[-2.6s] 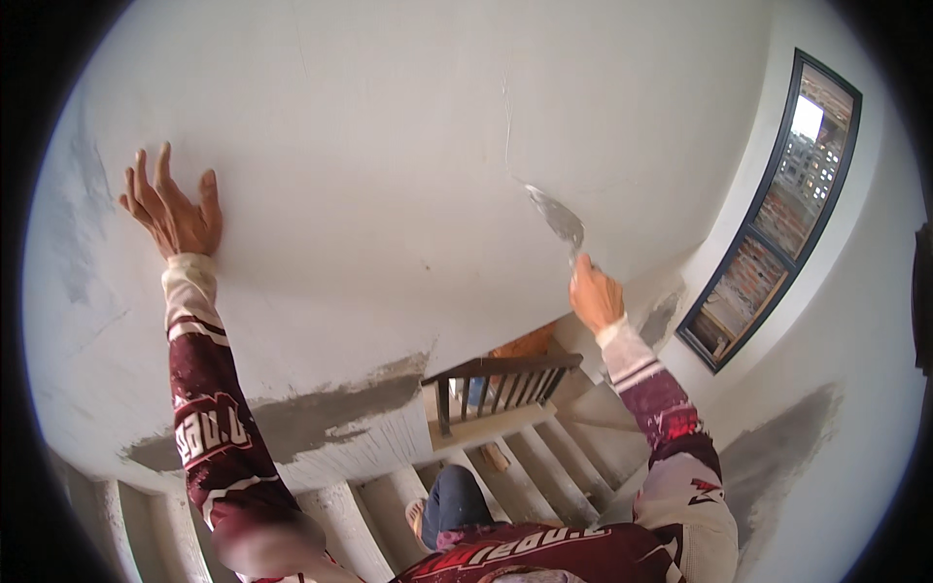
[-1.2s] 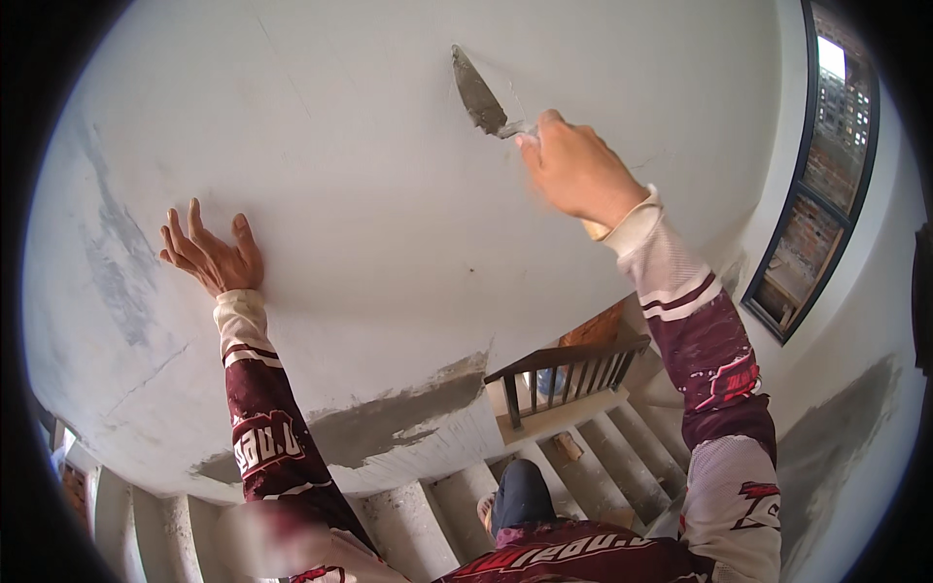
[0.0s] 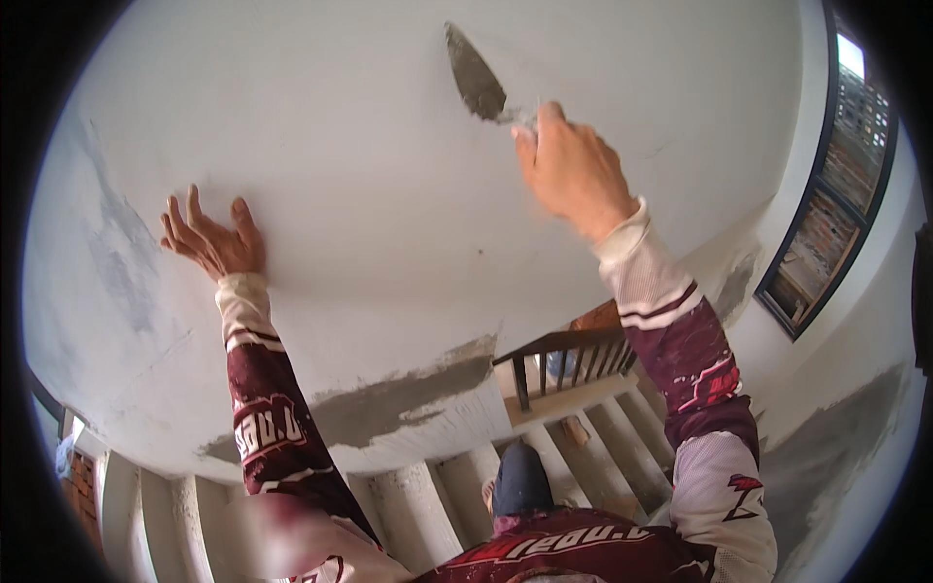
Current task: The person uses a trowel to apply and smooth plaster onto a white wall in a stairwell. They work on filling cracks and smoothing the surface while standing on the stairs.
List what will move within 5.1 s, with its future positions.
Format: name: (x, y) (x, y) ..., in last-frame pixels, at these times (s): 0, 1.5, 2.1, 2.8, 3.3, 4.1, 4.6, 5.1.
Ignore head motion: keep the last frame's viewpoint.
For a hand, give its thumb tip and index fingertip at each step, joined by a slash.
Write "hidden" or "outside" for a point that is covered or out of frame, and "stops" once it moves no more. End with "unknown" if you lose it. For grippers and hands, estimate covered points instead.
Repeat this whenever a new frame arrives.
pointed metal trowel: (483, 90) (526, 157) (520, 132) (528, 154) (539, 186) (588, 213) (499, 95) (505, 93)
right hand: (520, 134)/(549, 139) (548, 200)/(566, 208) (541, 175)/(559, 188) (550, 194)/(568, 207) (559, 225)/(572, 239) (605, 245)/(618, 249) (536, 132)/(564, 143) (543, 128)/(568, 140)

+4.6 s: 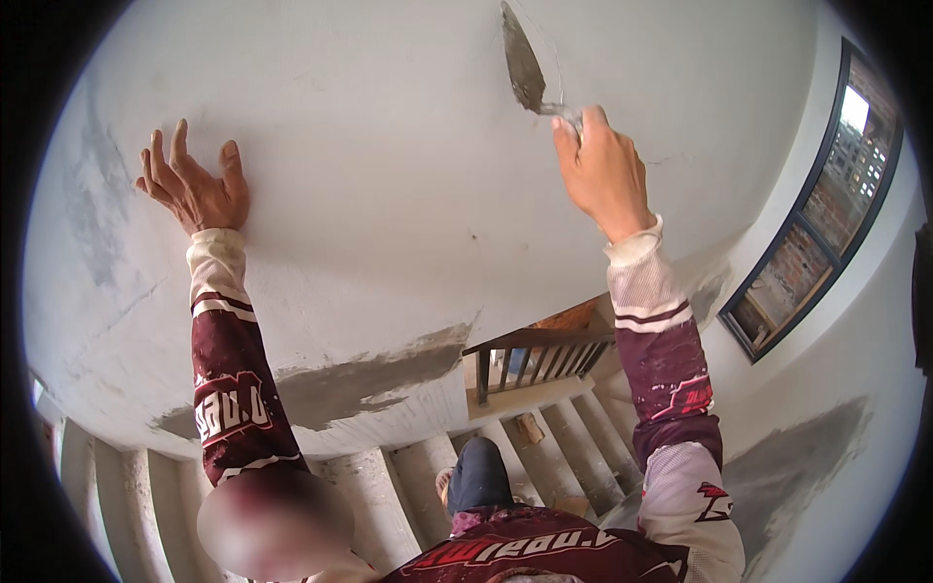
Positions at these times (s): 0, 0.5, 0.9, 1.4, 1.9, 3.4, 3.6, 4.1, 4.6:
pointed metal trowel: (528, 82) (533, 81) (575, 119) (525, 90) (605, 218) (564, 213) (556, 207) (566, 217) (543, 202)
right hand: (559, 125)/(582, 142) (565, 122)/(585, 139) (590, 168)/(603, 178) (511, 154)/(538, 145) (576, 239)/(582, 249) (548, 253)/(551, 262) (538, 251)/(545, 261) (546, 258)/(554, 268) (518, 250)/(534, 256)

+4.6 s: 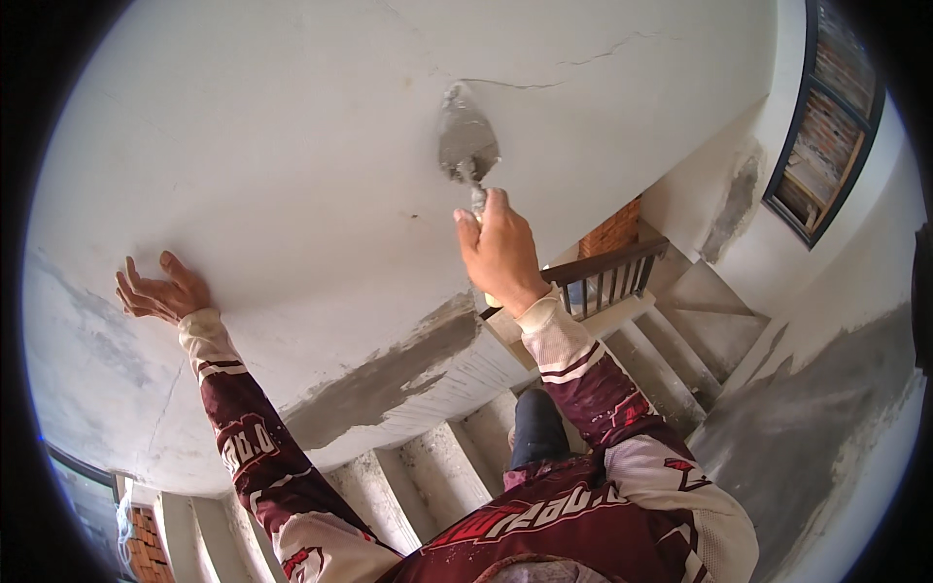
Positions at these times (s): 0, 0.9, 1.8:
pointed metal trowel: (469, 152) (633, 347) (678, 391)
left hand: (166, 249)/(128, 254) (171, 245)/(131, 251) (154, 261)/(122, 272)
right hand: (460, 214)/(484, 212) (635, 360)/(642, 352) (665, 397)/(668, 403)

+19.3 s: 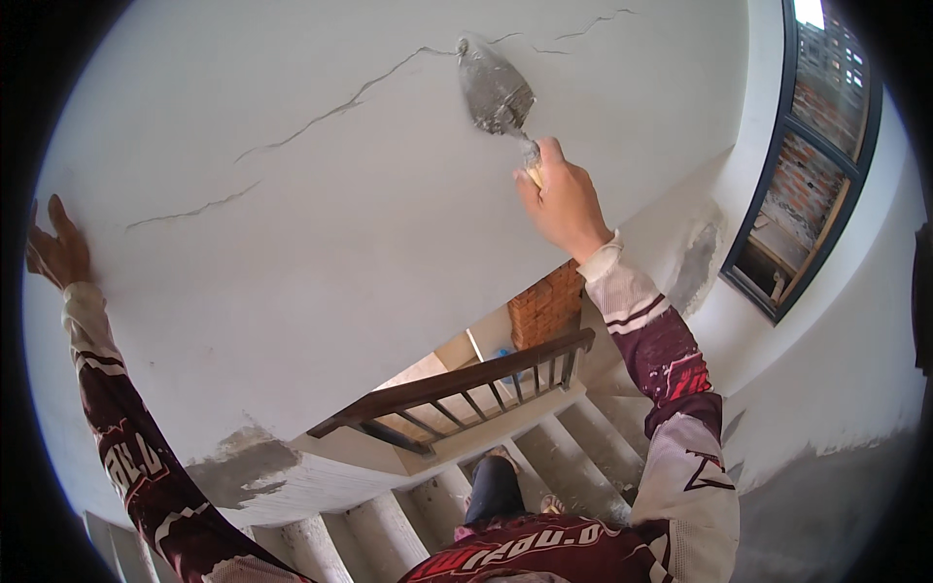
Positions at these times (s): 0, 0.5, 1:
pointed metal trowel: (500, 103) (468, 113) (430, 136)
right hand: (521, 175)/(537, 155) (488, 188)/(507, 168) (455, 214)/(470, 194)

